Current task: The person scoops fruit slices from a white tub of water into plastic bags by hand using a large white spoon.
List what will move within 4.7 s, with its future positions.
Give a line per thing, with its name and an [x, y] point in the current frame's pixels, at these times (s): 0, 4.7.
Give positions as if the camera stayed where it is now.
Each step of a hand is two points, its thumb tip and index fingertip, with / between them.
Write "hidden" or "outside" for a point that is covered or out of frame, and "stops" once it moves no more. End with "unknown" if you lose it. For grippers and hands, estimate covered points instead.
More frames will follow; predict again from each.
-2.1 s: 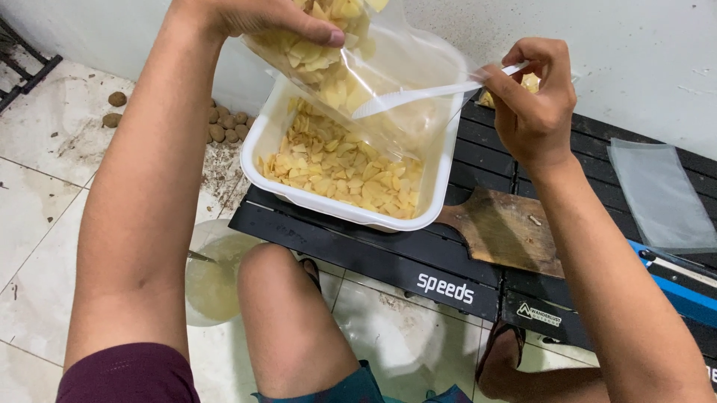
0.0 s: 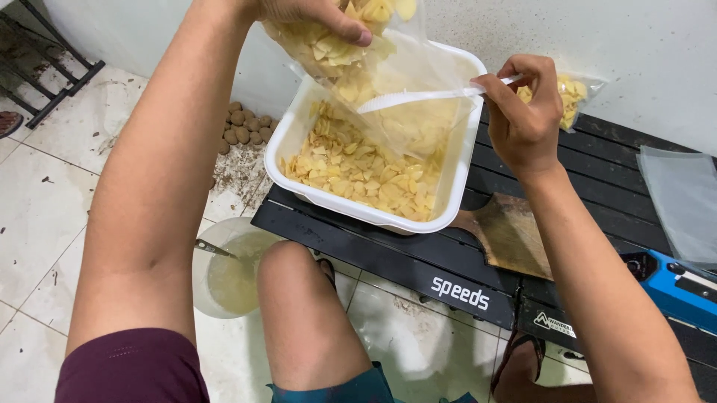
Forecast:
clear plastic bag of yellow slices: [375, 69] [556, 183]
large white plastic spoon: [439, 94] [635, 113]
left hand: [362, 49]/[354, 37] [443, 198]/[475, 179]
right hand: [484, 78]/[475, 79] outside

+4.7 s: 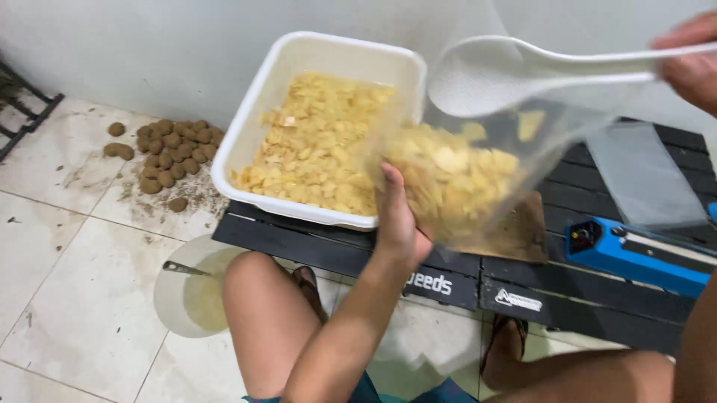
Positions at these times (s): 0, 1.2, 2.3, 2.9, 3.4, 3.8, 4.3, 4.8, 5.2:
clear plastic bag of yellow slices: [487, 140] [526, 217] [495, 214] [497, 231] [494, 226] [497, 225] [495, 226] [498, 218] [497, 234]
large white plastic spoon: [577, 69] [579, 215] [621, 243] [581, 236] [559, 228] [559, 237] [559, 228] [537, 225] [538, 235]
left hand: [383, 168]/[418, 147] [436, 267]/[458, 204] [429, 229]/[450, 212] [430, 233]/[458, 228] [434, 225]/[460, 225] [441, 227]/[460, 224] [429, 219]/[460, 223] [430, 210]/[469, 215] [428, 209]/[472, 220]
right hand: [655, 62]/[653, 54] [661, 214]/[629, 202] [664, 258]/[652, 258] [612, 241]/[614, 234] [588, 228]/[586, 218] [602, 229]/[599, 223] [582, 216]/[577, 215] [543, 236]/[546, 230] [551, 243]/[548, 236]

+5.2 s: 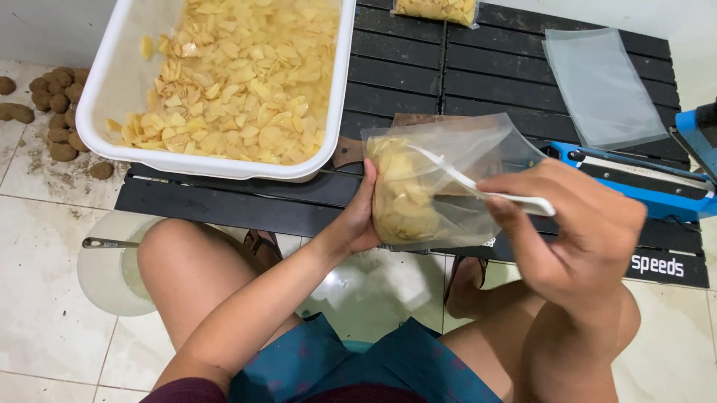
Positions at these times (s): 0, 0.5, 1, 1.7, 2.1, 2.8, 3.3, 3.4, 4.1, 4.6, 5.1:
clear plastic bag of yellow slices: [448, 181] [450, 174] [439, 173] [457, 178] [454, 184] [457, 174] [456, 162] [457, 164] [450, 169] stops
large white plastic spoon: [473, 185] [539, 180] [475, 187] [488, 197] [474, 195] [526, 210] [545, 200] [527, 200] [554, 184] [499, 181] [518, 179]
left hand: [367, 160]/[422, 167] [374, 160]/[419, 160] [363, 158]/[422, 168] [375, 164]/[427, 171] [381, 167]/[432, 177] [370, 187]/[420, 176] [390, 194]/[409, 174] [391, 197]/[418, 177] [388, 196]/[417, 170] [387, 188]/[409, 175] [390, 187]/[409, 175]
right hand: [489, 193]/[485, 185] [594, 162]/[592, 154] [497, 205]/[498, 187] [508, 233]/[503, 213] [505, 236]/[492, 221] [567, 219]/[571, 201] [605, 198]/[595, 187] [567, 204]/[559, 192] [594, 172]/[603, 181] [527, 160]/[527, 166] [583, 157]/[579, 158]

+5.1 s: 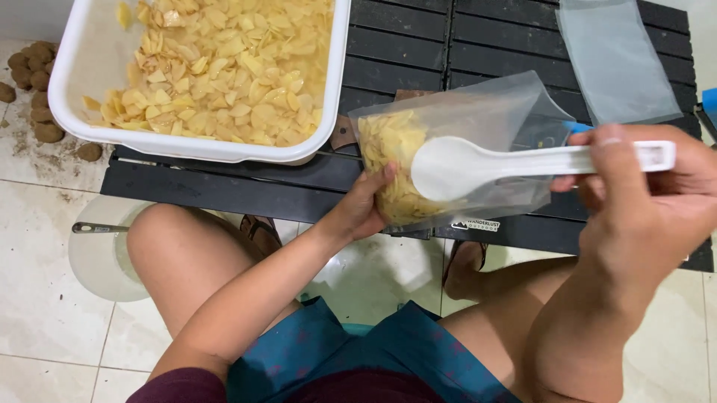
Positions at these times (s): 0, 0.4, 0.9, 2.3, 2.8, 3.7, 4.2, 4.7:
large white plastic spoon: [536, 162] [526, 150] [532, 156] [544, 150] [528, 164] [520, 165] [526, 152] [513, 172]
left hand: [392, 169]/[412, 157] [395, 172]/[416, 161] [386, 165]/[416, 156] [382, 173]/[411, 156] [389, 179]/[411, 159] [376, 162]/[413, 155] stops
right hand: [611, 137]/[608, 138] [595, 125]/[582, 130] [613, 135]/[602, 141] [638, 126]/[624, 126] [604, 129]/[590, 136] [560, 145]/[555, 147] [581, 134]/[574, 140] [541, 188]/[541, 174]

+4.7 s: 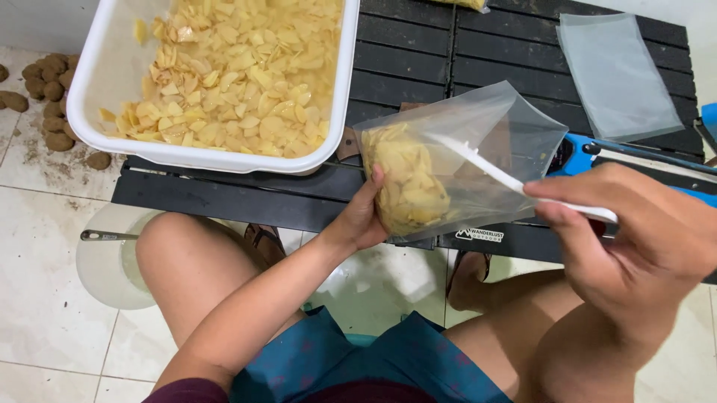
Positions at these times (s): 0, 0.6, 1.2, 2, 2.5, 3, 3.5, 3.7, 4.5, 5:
clear plastic bag of yellow slices: [456, 160] [458, 167] [459, 168] [462, 176] stops
large white plastic spoon: [513, 184] [508, 187] [501, 184] [507, 190] [533, 178] [512, 178] [506, 177] [501, 176] [497, 191] [502, 188]
right hand: [540, 199]/[540, 185] [534, 200]/[531, 191] [532, 202]/[533, 192] [532, 215]/[536, 200] [586, 158]/[585, 160] [561, 159]/[563, 160] [543, 161]/[545, 163] [551, 160]/[548, 162] [538, 178]/[546, 179] [547, 176]/[555, 177]

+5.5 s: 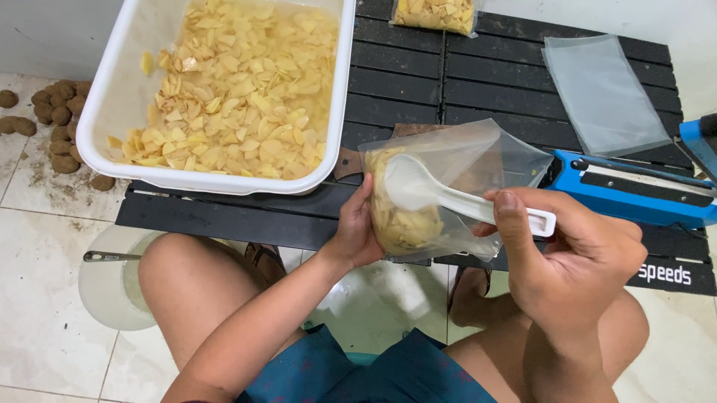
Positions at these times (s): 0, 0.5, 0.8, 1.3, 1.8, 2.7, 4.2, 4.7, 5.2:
large white plastic spoon: [466, 204] [468, 203] [469, 200] [456, 202] [505, 198] [553, 183] [502, 198] [492, 194] [524, 197]
left hand: [370, 177]/[413, 175] [372, 178]/[414, 177] [374, 179]/[415, 176] [371, 183]/[410, 180] [372, 185]/[411, 181] [372, 184]/[411, 181] [378, 185]/[414, 180] [378, 185]/[414, 182] [377, 191]/[411, 182]
right hand: [498, 196]/[504, 194] [504, 191]/[509, 189] [499, 186]/[505, 186] [490, 194]/[493, 190] [566, 177]/[563, 171] [608, 178]/[605, 183] [534, 181]/[539, 185] [512, 186]/[517, 189] [560, 180]/[563, 177]

